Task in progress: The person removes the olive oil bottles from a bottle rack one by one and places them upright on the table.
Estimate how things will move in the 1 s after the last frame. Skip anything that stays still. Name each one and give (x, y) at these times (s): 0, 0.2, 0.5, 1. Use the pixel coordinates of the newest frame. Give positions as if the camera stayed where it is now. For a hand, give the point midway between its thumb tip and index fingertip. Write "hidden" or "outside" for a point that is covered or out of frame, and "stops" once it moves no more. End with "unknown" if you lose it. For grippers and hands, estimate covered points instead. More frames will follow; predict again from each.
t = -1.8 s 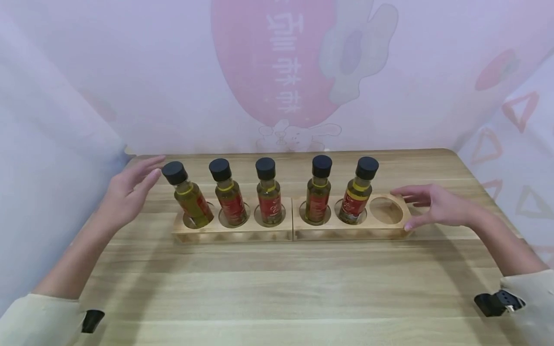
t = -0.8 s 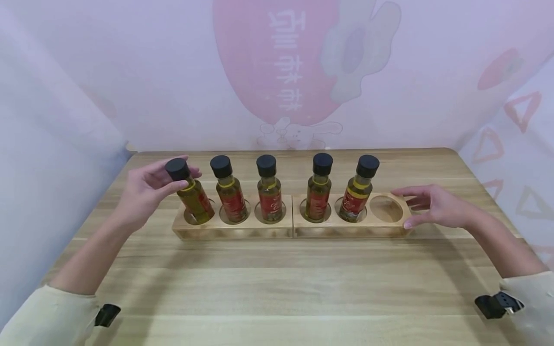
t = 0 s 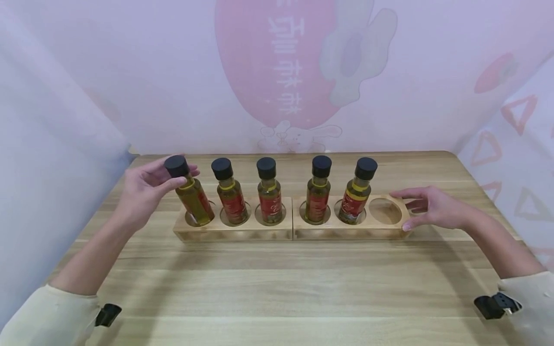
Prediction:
olive oil bottle with black cap and red label: (190, 192) (187, 189) (184, 187) (176, 172)
left hand: (181, 170) (177, 163) (173, 159) (163, 141)

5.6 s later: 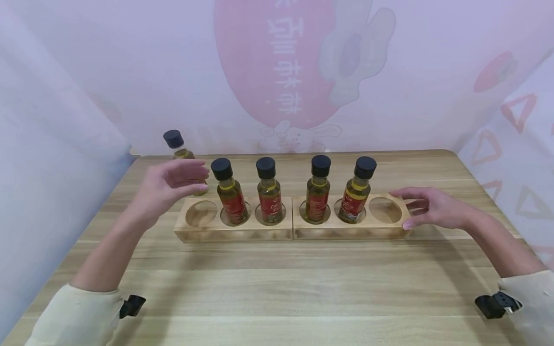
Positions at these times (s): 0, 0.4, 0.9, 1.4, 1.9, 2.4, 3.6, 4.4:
left hand: (198, 176) (212, 175) (220, 172) (220, 167) (220, 166) (220, 165) (216, 159) (211, 152)

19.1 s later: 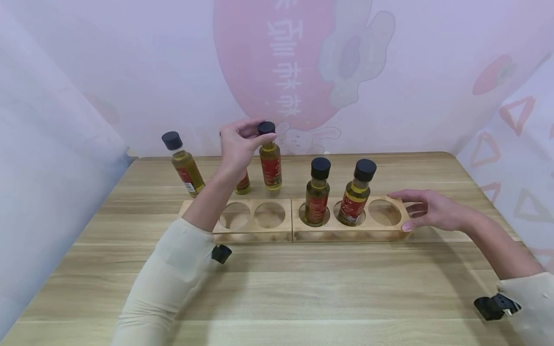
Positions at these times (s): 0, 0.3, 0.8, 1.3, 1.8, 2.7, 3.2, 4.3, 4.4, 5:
left hand: (262, 128) (262, 129) (263, 131) (266, 132) (267, 131) (267, 130) (263, 131) (274, 151) (280, 156) (301, 162)

